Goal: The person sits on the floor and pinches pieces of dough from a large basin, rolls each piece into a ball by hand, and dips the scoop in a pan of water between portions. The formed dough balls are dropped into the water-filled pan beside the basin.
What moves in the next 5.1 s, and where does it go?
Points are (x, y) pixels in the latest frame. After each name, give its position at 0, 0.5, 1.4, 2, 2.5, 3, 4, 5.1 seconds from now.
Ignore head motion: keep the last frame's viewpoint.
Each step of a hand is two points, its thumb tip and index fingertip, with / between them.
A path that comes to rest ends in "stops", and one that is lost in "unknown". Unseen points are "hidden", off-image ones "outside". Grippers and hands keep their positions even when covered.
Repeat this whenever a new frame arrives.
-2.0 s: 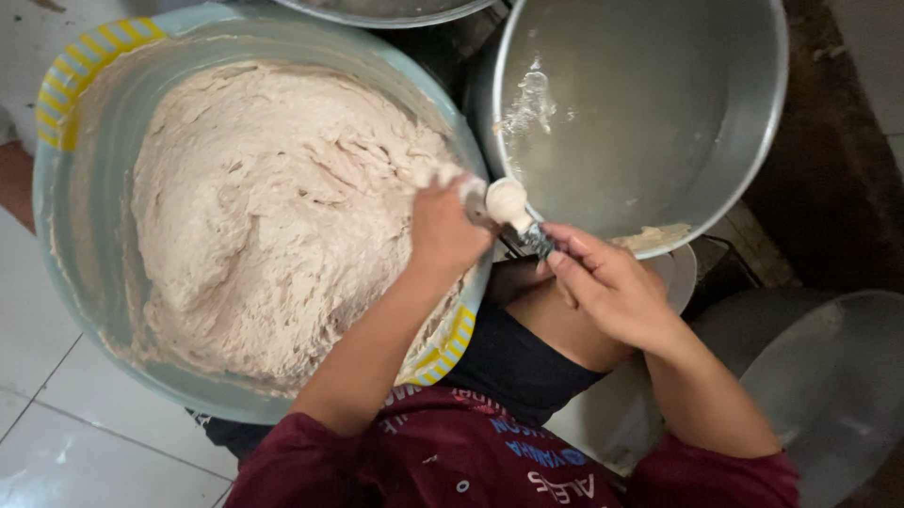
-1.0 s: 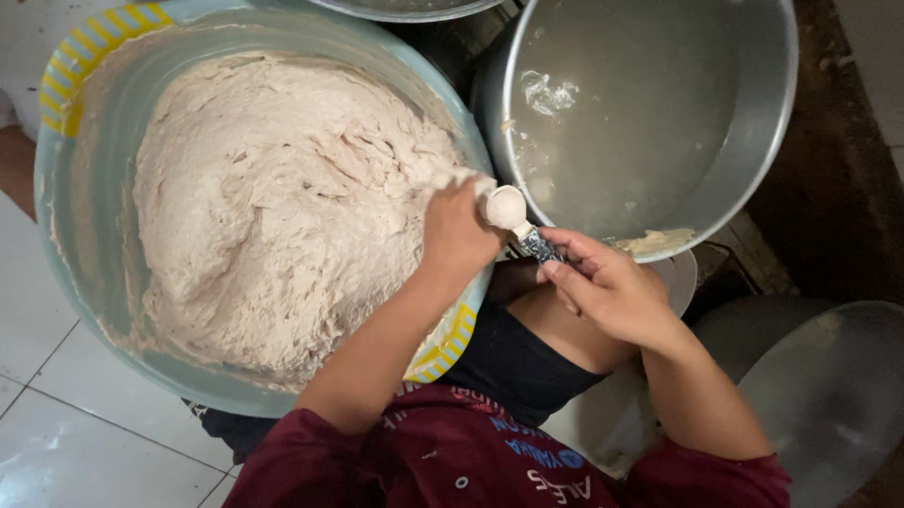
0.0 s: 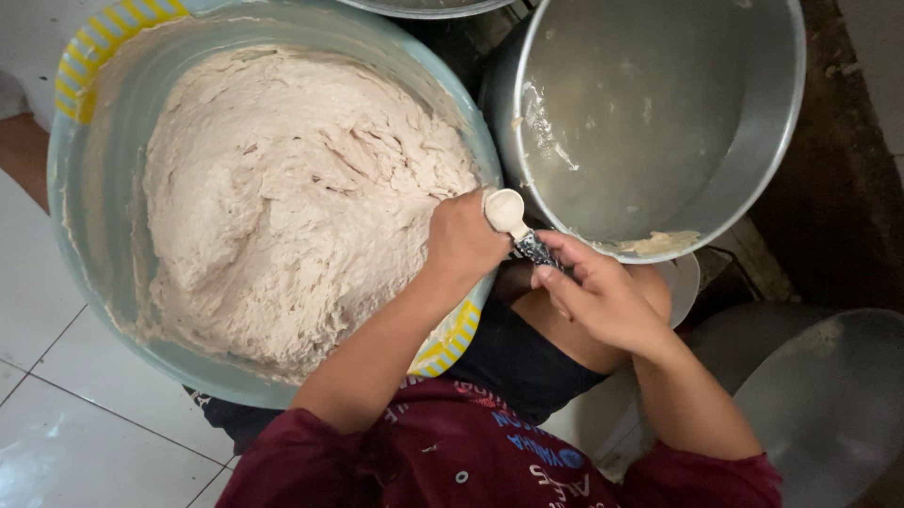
small cream scoop with dark patterned handle: (525, 240) (590, 161) (533, 226) (606, 190) (528, 236) (616, 187) (587, 174) (536, 237)
left hand: (509, 217)/(497, 203) (481, 250)/(443, 212) (514, 210)/(502, 195) (499, 202)/(488, 192) (512, 212)/(507, 201) (495, 210)/(486, 200) (482, 136)/(425, 104) (502, 212)/(478, 176)
right hand: (543, 271)/(531, 234) (591, 189)/(588, 148) (553, 260)/(551, 222) (614, 216)/(620, 179) (550, 267)/(542, 229) (625, 219)/(634, 180) (596, 207)/(588, 175) (562, 264)/(545, 235)

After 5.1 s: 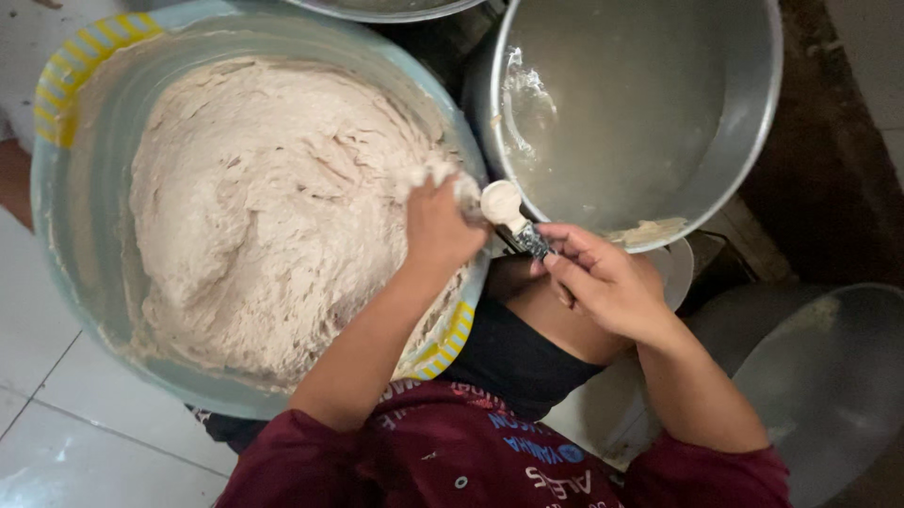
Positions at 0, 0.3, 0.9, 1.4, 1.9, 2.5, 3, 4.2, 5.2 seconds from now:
small cream scoop with dark patterned handle: (524, 233) (590, 188) (520, 239) (604, 183) (514, 247) (590, 152) (608, 166) (536, 238) (554, 241)
left hand: (490, 210)/(464, 176) (485, 199)/(470, 185) (501, 219)/(485, 197) (490, 205)/(477, 206) (499, 222)/(489, 204) (471, 198)/(423, 174) (488, 194)/(472, 185) (504, 223)/(484, 207) (505, 222)/(484, 218)
right hand: (552, 259)/(534, 230) (602, 215)/(607, 181) (545, 268)/(526, 236) (610, 217)/(613, 184) (535, 276)/(525, 240) (597, 181)/(600, 145) (610, 200)/(609, 183) (552, 267)/(544, 223) (575, 272)/(571, 234)

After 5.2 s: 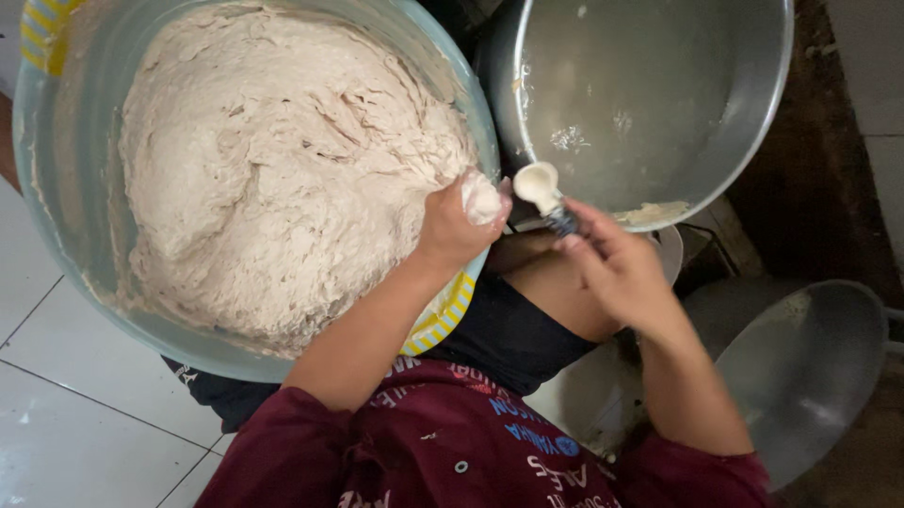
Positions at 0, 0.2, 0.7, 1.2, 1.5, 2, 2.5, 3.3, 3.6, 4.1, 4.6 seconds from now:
small cream scoop with dark patterned handle: (557, 214) (532, 221) (615, 177) (524, 226) (511, 225) (632, 121) (683, 103) (538, 206) (523, 223) (592, 192) (530, 226)
left hand: (510, 190)/(489, 186) (515, 199)/(502, 185) (507, 195)/(470, 177) (502, 211)/(487, 188) (464, 213)/(421, 157) (392, 141)/(310, 137) (301, 52)/(264, 76) (504, 197)/(481, 175) (493, 193)/(481, 167) (498, 181)/(475, 173) (503, 201)/(478, 166)
right hand: (575, 246)/(573, 208) (541, 252)/(539, 210) (617, 207)/(625, 170) (539, 261)/(538, 219) (531, 250)/(512, 219) (637, 156)/(652, 114) (681, 142)/(699, 116) (563, 240)/(557, 206) (548, 251)/(534, 212) (596, 220)/(595, 184) (552, 259)/(537, 215)

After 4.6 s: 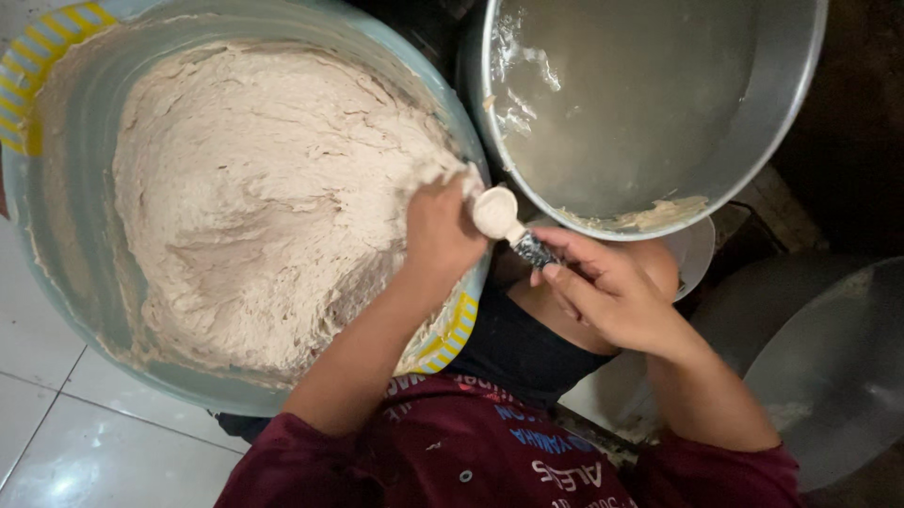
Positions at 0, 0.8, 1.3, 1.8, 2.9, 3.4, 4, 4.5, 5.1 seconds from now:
small cream scoop with dark patterned handle: (523, 241) (530, 227) (574, 181) (623, 110) (615, 155) (529, 227) (566, 206) (567, 204) (531, 225)
left hand: (497, 211)/(468, 178) (503, 215)/(479, 195) (461, 209)/(408, 167) (494, 189)/(457, 179) (495, 185)/(472, 183) (499, 200)/(485, 176) (505, 194)/(479, 191) (500, 207)/(460, 178) (511, 210)/(490, 194)
right hand: (548, 275)/(530, 228) (546, 269)/(541, 218) (588, 202)/(571, 167) (631, 147)/(649, 112) (622, 184)/(621, 152) (559, 251)/(538, 219) (585, 237)/(579, 192) (582, 237)/(575, 196) (550, 262)/(542, 217)

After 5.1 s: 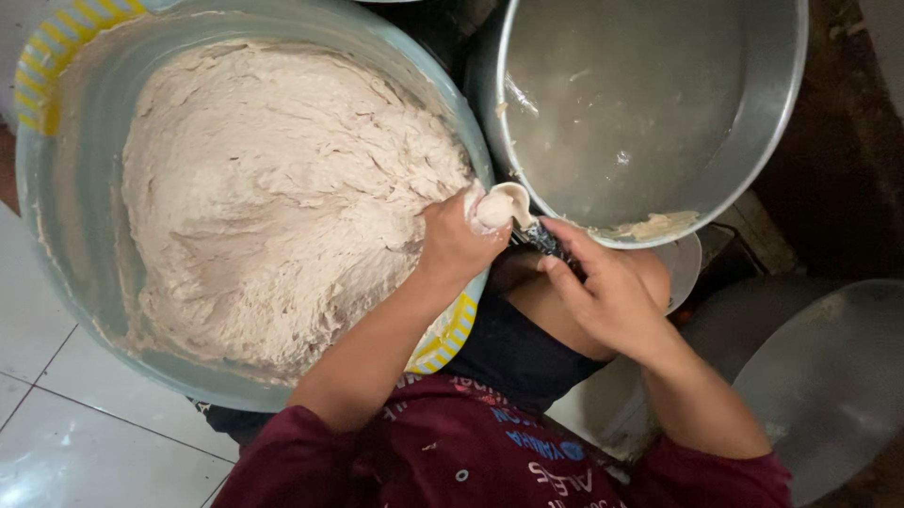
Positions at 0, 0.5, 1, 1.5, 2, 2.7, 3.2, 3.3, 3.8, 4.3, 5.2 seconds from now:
small cream scoop with dark patterned handle: (533, 230) (592, 132) (632, 111) (519, 231) (605, 156) (533, 230) (621, 177) (558, 231) (544, 241) (597, 204) (630, 181)
left hand: (512, 216)/(492, 200) (472, 204)/(437, 158) (496, 187)/(472, 173) (505, 203)/(490, 194) (499, 196)/(471, 181) (501, 214)/(473, 179) (502, 201)/(477, 197) (511, 211)/(486, 204) (506, 214)/(468, 191) (502, 209)/(476, 205) (498, 214)/(468, 198)
right hand: (550, 266)/(544, 223) (594, 168)/(594, 127) (630, 152)/(646, 126) (543, 257)/(535, 223) (612, 184)/(621, 149) (560, 259)/(541, 225) (619, 213)/(622, 180) (578, 257)/(576, 218) (567, 271)/(551, 233) (603, 235)/(600, 202) (633, 210)/(637, 173)

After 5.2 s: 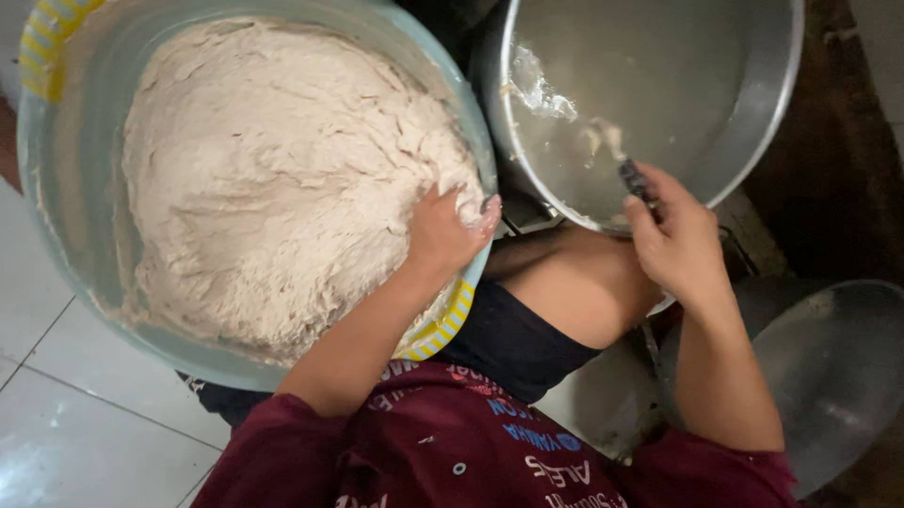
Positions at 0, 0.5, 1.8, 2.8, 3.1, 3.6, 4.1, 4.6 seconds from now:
small cream scoop with dark patterned handle: (629, 171) (519, 241) (653, 134) (557, 202) (615, 163) (528, 221) (613, 168) (525, 219)
left hand: (497, 202)/(468, 185) (510, 219)/(496, 203) (480, 121)/(416, 99) (489, 183)/(452, 165) (495, 175)/(477, 173) (505, 205)/(486, 183) (500, 178)/(476, 173) (504, 200)/(485, 159)
right hand: (631, 200)/(635, 163) (539, 269)/(522, 239) (653, 170)/(671, 130) (581, 234)/(570, 197) (621, 196)/(626, 156) (551, 251)/(535, 211) (612, 203)/(613, 165) (547, 249)/(528, 215)

